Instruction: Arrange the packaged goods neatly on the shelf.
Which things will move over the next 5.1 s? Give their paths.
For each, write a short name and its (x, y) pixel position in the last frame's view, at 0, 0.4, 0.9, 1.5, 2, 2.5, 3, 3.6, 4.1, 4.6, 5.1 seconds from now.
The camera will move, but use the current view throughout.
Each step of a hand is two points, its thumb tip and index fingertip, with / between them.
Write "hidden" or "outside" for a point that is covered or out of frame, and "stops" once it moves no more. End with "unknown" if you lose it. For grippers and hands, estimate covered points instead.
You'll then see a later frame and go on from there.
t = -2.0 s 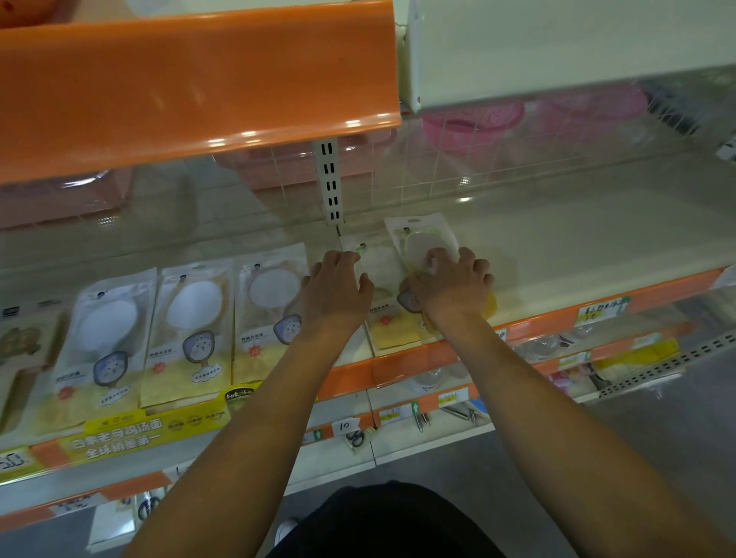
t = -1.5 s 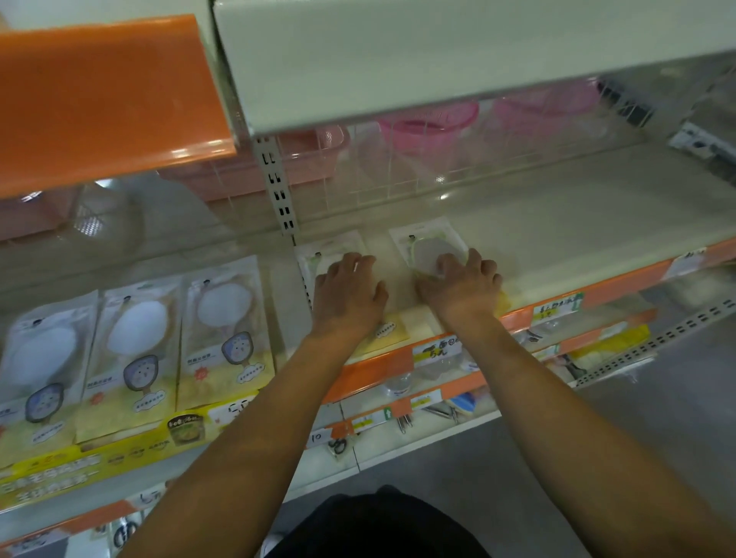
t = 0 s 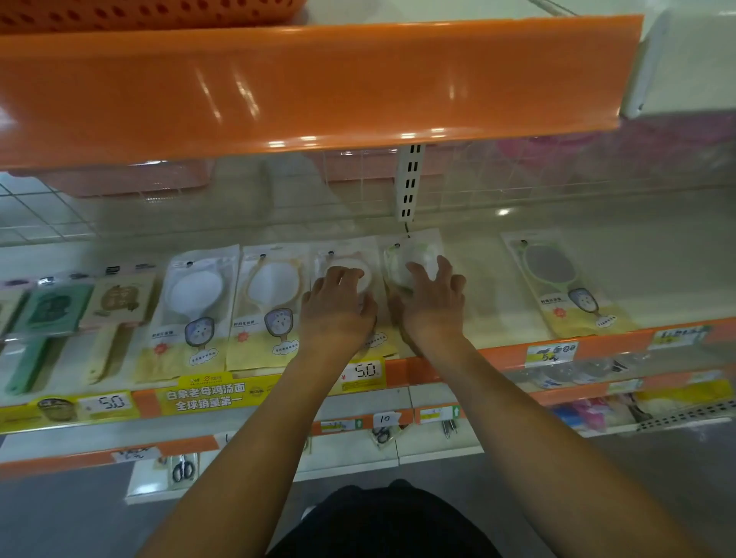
packaged green round hand mirror: (563, 284) (563, 284) (563, 284) (563, 284) (560, 282) (548, 287) (456, 282) (421, 291) stops
packaged green round hand mirror: (422, 290) (421, 289) (419, 294) (407, 294) (407, 294) (407, 294) (407, 294) hidden hidden hidden hidden
left hand: (367, 295)/(358, 273) (365, 292)/(357, 271) (389, 287)/(380, 265) (516, 281)/(506, 255) (520, 279)/(510, 257) (501, 276)/(491, 257) (404, 280)/(394, 261) (355, 291)/(348, 272) (355, 297)/(348, 276) (365, 311)/(364, 287) (366, 321)/(361, 306)
right hand: (395, 291)/(410, 265) (398, 301)/(400, 280) (417, 304)/(425, 273) (539, 287)/(573, 260) (524, 283)/(566, 252) (523, 286)/(549, 267) (437, 279)/(459, 258) (386, 284)/(412, 272) (394, 300)/(404, 269) (405, 321)/(403, 294) (405, 326)/(404, 302)

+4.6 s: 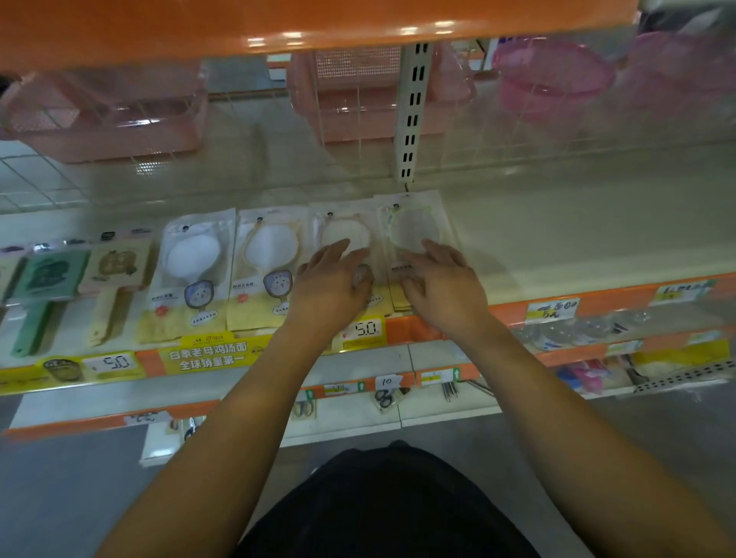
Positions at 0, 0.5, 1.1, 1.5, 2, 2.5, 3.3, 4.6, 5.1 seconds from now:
left hand: (365, 271)/(363, 247) (366, 281)/(361, 266) (371, 271)/(369, 259) (371, 273)/(367, 256) (284, 287)/(277, 265) (280, 284)/(282, 273) (179, 304)/(170, 282) (129, 297)/(129, 273) (63, 314)/(68, 296)
right hand: (406, 280)/(404, 254) (406, 285)/(405, 262) (405, 265)/(407, 246) (402, 265)/(403, 249) (327, 276)/(327, 244) (323, 286)/(320, 254) (229, 301)/(233, 271) (165, 282)/(175, 250) (113, 300)/(125, 274)

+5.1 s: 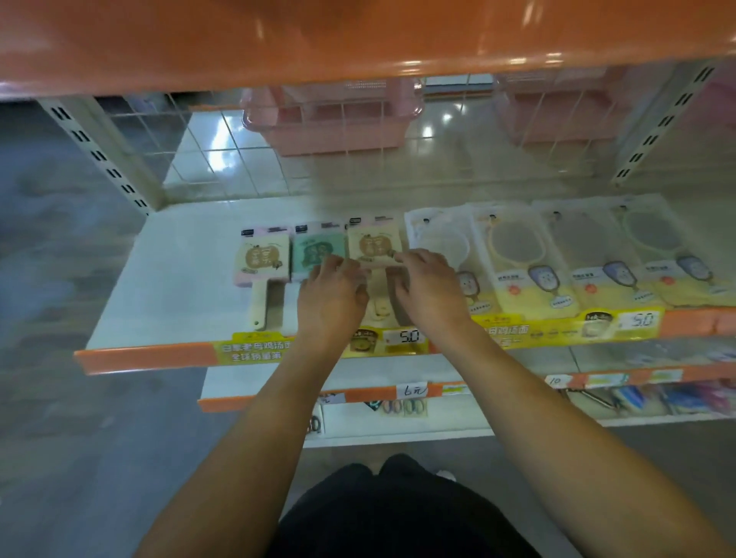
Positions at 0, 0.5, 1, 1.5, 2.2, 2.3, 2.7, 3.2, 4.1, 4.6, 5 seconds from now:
left hand: (357, 289)/(353, 273) (348, 274)/(353, 259) (357, 272)/(360, 254) (365, 279)/(367, 266) (364, 279)/(364, 267) (365, 278)/(365, 270) (311, 275)/(312, 253) (254, 272)/(254, 251) (238, 283)/(244, 266) (252, 273)/(263, 244) (304, 281)/(310, 247)
right hand: (398, 278)/(398, 256) (397, 269)/(384, 249) (398, 260)/(386, 246) (407, 267)/(391, 253) (402, 282)/(380, 257) (402, 282)/(382, 257) (374, 267)/(364, 242) (293, 277)/(292, 252) (283, 281)/(273, 255) (305, 273)/(317, 236) (333, 281)/(333, 235)

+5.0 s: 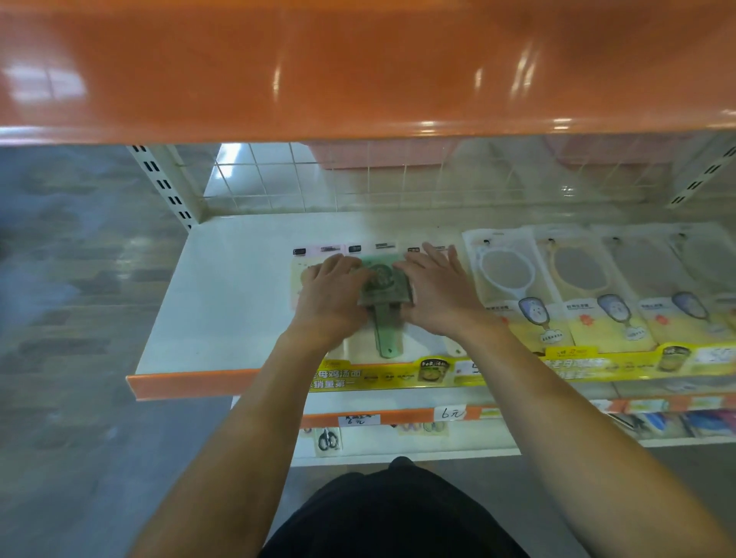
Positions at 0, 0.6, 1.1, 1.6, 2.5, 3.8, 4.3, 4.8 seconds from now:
left hand: (368, 304)/(372, 269) (372, 307)/(373, 250) (373, 299)/(374, 243) (376, 304)/(371, 255) (392, 296)/(393, 267) (312, 281)/(323, 262) (386, 294)/(383, 270) (408, 331)/(413, 308)
right hand: (396, 305)/(394, 257) (384, 308)/(384, 247) (391, 301)/(386, 245) (396, 302)/(387, 253) (414, 286)/(413, 253) (330, 277)/(332, 251) (426, 279)/(421, 254) (446, 327)/(456, 295)

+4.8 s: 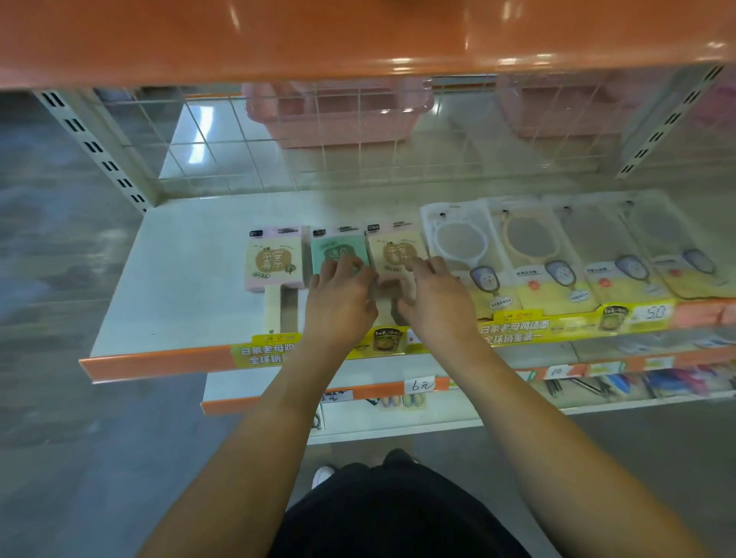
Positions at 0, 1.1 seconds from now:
left hand: (363, 303)/(368, 281) (361, 283)/(360, 246)
right hand: (400, 298)/(410, 267) (389, 289)/(388, 247)

